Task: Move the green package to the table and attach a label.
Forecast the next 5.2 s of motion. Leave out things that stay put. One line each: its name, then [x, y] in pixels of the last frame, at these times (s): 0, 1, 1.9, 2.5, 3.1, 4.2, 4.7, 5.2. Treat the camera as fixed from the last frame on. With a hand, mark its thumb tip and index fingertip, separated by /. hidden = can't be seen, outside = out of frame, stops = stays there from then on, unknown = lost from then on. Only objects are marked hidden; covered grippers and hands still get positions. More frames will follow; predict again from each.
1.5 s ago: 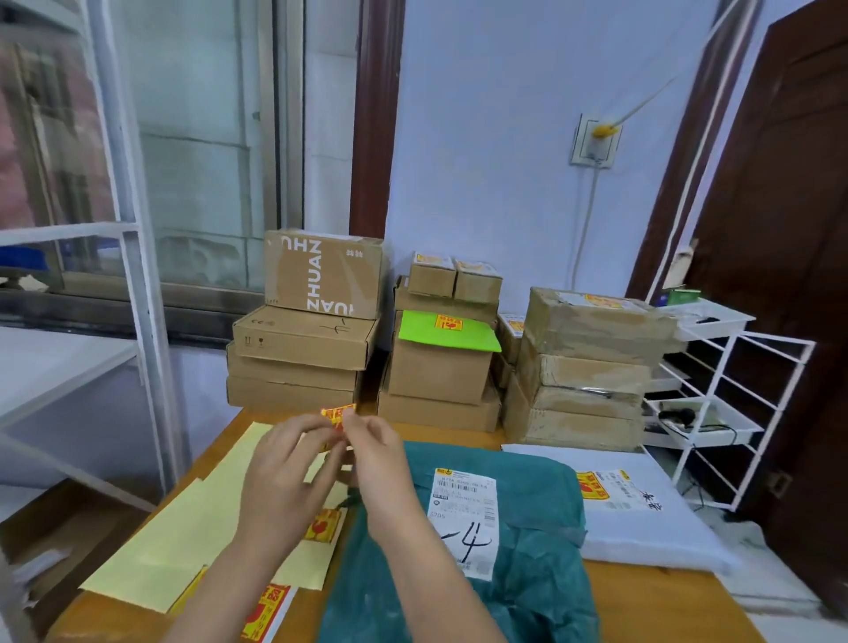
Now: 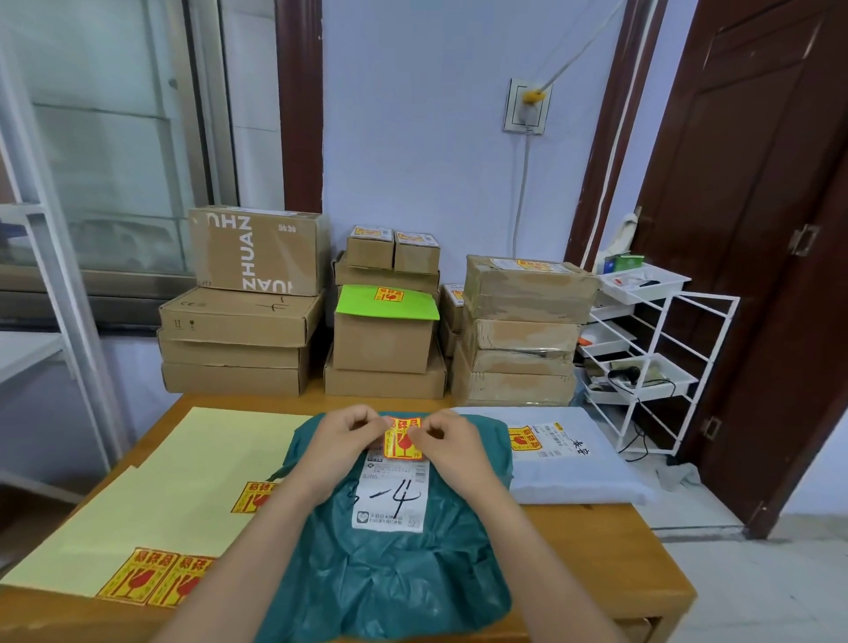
yellow and red fragile sticker: [403, 439] [393, 459] [392, 463] stops
left hand: [392, 419]/[384, 442] [391, 437]/[390, 423] [387, 448]/[394, 438] [393, 453]/[396, 439] [392, 473]/[401, 443] [384, 459]/[398, 446] [384, 457]/[393, 454] [377, 453]/[391, 453]
right hand: [408, 428]/[423, 452] [399, 444]/[401, 465] [396, 457]/[417, 466] [394, 464]/[411, 469] [400, 465]/[408, 433] [404, 449]/[403, 448] [403, 454]/[398, 453] [408, 457]/[403, 452]

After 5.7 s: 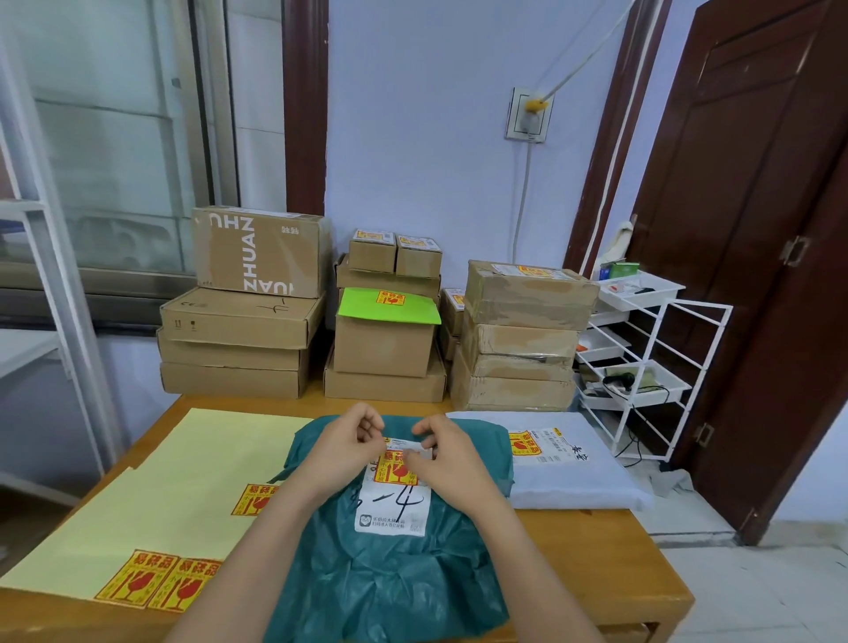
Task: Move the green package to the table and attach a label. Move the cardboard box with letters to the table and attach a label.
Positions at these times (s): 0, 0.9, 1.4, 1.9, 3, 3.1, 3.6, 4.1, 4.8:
green plastic mailer package: [392, 532] [394, 529] [401, 510] [535, 450] [539, 447] [549, 445] [549, 421] stops
yellow and red fragile sticker: [396, 468] [539, 393] stops
left hand: [378, 443]/[383, 431] [321, 451]/[299, 447] [340, 438]/[321, 420] [487, 406]/[463, 370] [429, 438]/[420, 405] [408, 429]/[400, 400] [303, 354]/[298, 334] [261, 279]/[255, 264] [234, 238]/[209, 218]
right hand: [403, 450]/[410, 429] [505, 444]/[498, 431] [483, 456]/[476, 450] [611, 403]/[618, 380] [525, 419]/[520, 409] [496, 416]/[490, 406] [392, 347]/[388, 330] [352, 291]/[348, 279] [309, 259]/[328, 233]

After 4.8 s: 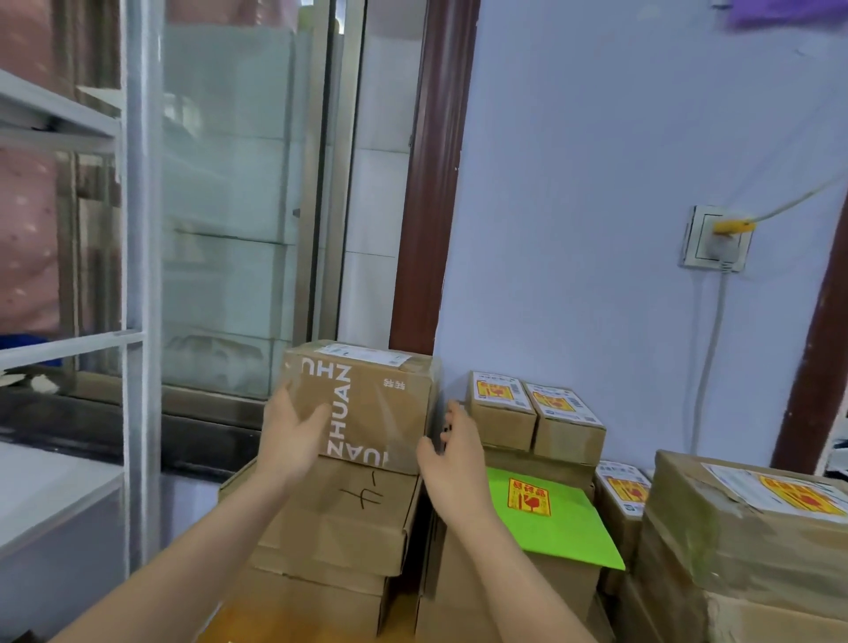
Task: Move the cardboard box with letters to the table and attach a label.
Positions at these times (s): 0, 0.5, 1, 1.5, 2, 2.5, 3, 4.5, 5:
cardboard box with white ZHUAN letters: [360, 406] [360, 407] [350, 405] [365, 386] [409, 526] outside outside outside outside
left hand: [326, 401]/[301, 371] [326, 372]/[273, 352] [290, 360]/[279, 358] [249, 334]/[259, 352] [300, 412]/[308, 396] [359, 634]/[347, 588] outside outside outside
right hand: [420, 436]/[445, 395] [395, 413]/[440, 376] [398, 407]/[421, 374] [468, 357]/[467, 371] [561, 497]/[577, 528] outside outside outside outside

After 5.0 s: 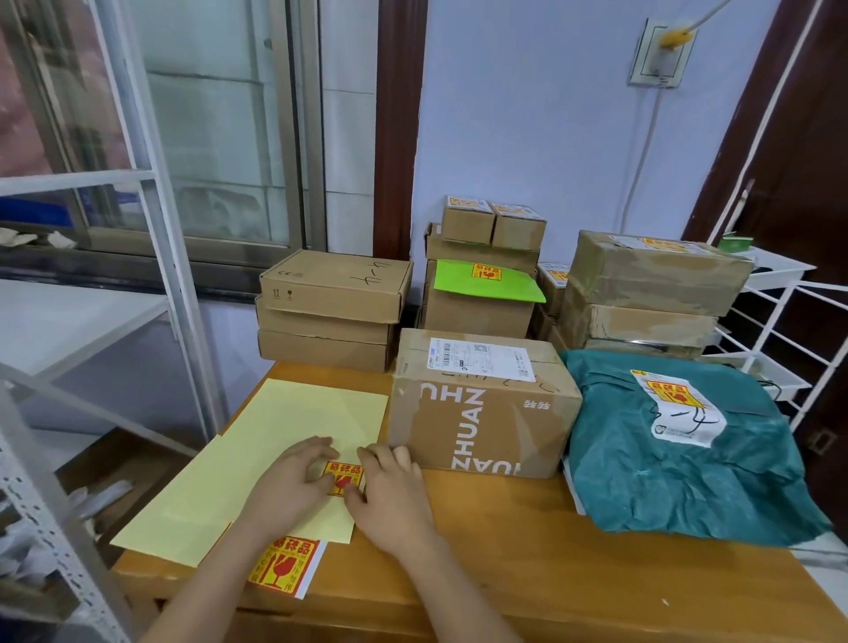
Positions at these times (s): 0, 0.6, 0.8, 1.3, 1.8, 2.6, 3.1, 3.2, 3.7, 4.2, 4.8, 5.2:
yellow and red fragile sticker: [341, 479] [341, 479] [341, 479] [342, 479] [343, 479] [337, 473] [327, 454] [325, 453] [342, 454] [407, 410] [544, 334] [508, 318]
left hand: [332, 469]/[342, 450] [341, 469]/[338, 440] [341, 468]/[338, 442] [333, 463]/[333, 445] [334, 467]/[335, 462] [326, 453]/[326, 458] [313, 446]/[311, 448] [314, 445]/[313, 448] [334, 439]/[333, 446] [393, 400]/[399, 405] [431, 383]/[436, 371] [468, 406]/[463, 360]
right hand: [347, 474]/[358, 437] [345, 476]/[354, 447] [346, 475]/[354, 450] [355, 473]/[355, 450] [352, 474]/[356, 445] [348, 477]/[358, 451] [337, 491]/[354, 457] [338, 491]/[354, 456] [348, 472]/[349, 459] [437, 402]/[422, 414] [573, 348]/[559, 335] [527, 341]/[521, 311]

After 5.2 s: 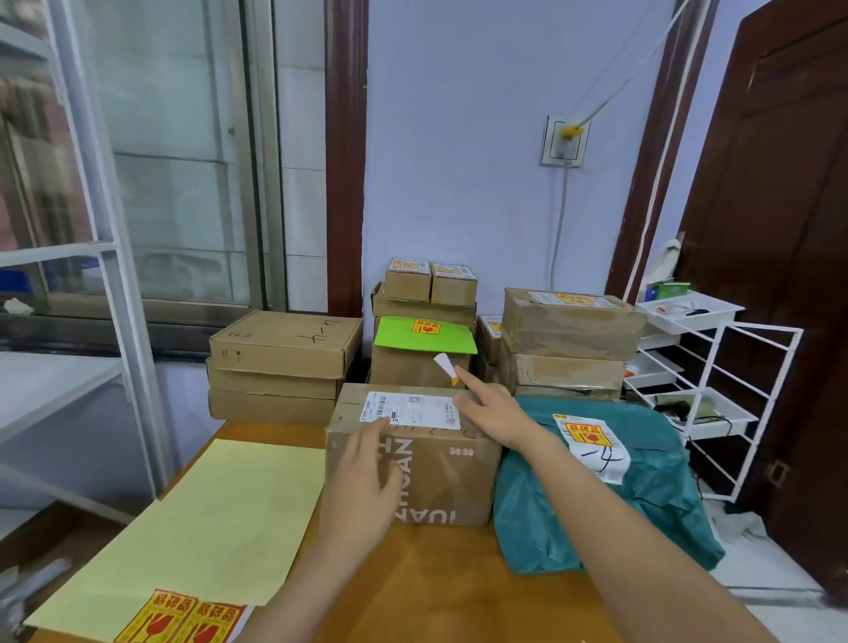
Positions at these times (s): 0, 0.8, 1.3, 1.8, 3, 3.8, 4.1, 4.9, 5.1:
cardboard box with white ZHUAN letters: [413, 453] [401, 486] [389, 491] stops
yellow and red fragile sticker: [448, 369] [448, 409] [397, 401] [386, 421] [387, 427] stops
left hand: [392, 456]/[388, 413] [371, 432]/[374, 407] [388, 403]/[392, 397] [380, 405]/[371, 431] [377, 412]/[373, 428] [381, 431]/[370, 442] [379, 431]/[378, 425] [359, 438]/[368, 402] [354, 426]/[364, 402]
right hand: [454, 392]/[451, 364] [453, 423]/[447, 402] [416, 393]/[409, 404] [390, 413]/[386, 431] [388, 429]/[402, 438] [390, 431]/[408, 441] [387, 433]/[404, 408] [391, 435]/[404, 407] [411, 430]/[405, 405]

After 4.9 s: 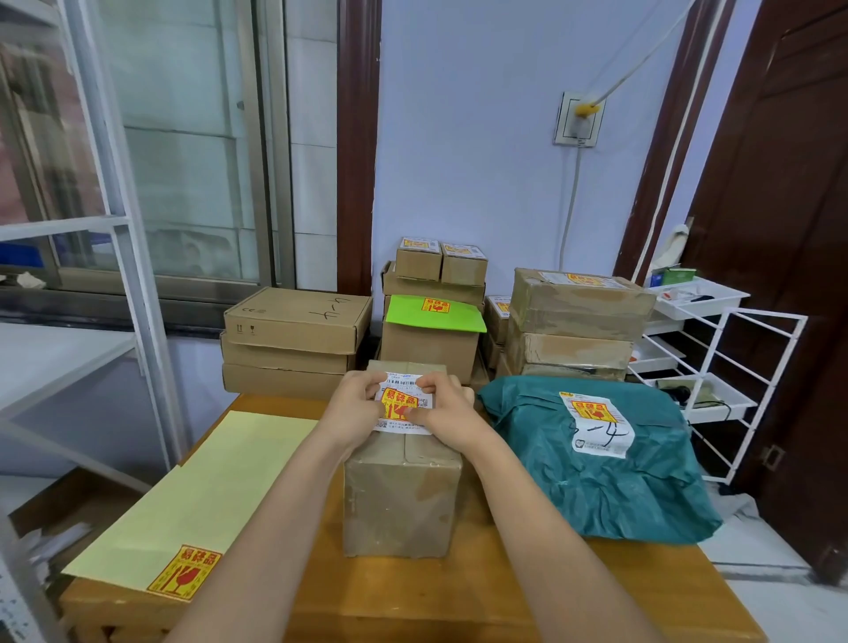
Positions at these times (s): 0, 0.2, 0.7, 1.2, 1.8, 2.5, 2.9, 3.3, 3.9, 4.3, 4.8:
cardboard box with white ZHUAN letters: [403, 459] [403, 459] [403, 459] [403, 459] [401, 457] [435, 433] [515, 386] [600, 385] [618, 360] [611, 370] [615, 366]
yellow and red fragile sticker: [399, 404] [400, 405] [401, 408] [619, 300] stops
left hand: [372, 410]/[380, 376] [368, 398]/[377, 376] [378, 394]/[377, 377] [373, 405]/[380, 381] [359, 412]/[373, 403] [392, 393]/[390, 363] [464, 335]/[485, 322] [536, 320]/[564, 330] [544, 290]/[578, 301] [536, 310]/[512, 298] [602, 377]/[549, 317]
right hand: [404, 407]/[416, 381] [423, 403]/[417, 379] [404, 396]/[412, 383] [433, 401]/[416, 381] [436, 430]/[429, 406] [476, 417]/[467, 375] [595, 360]/[596, 324] [693, 382]/[689, 337] [650, 352]/[675, 334] [651, 362]/[679, 353] [724, 346]/[704, 348]

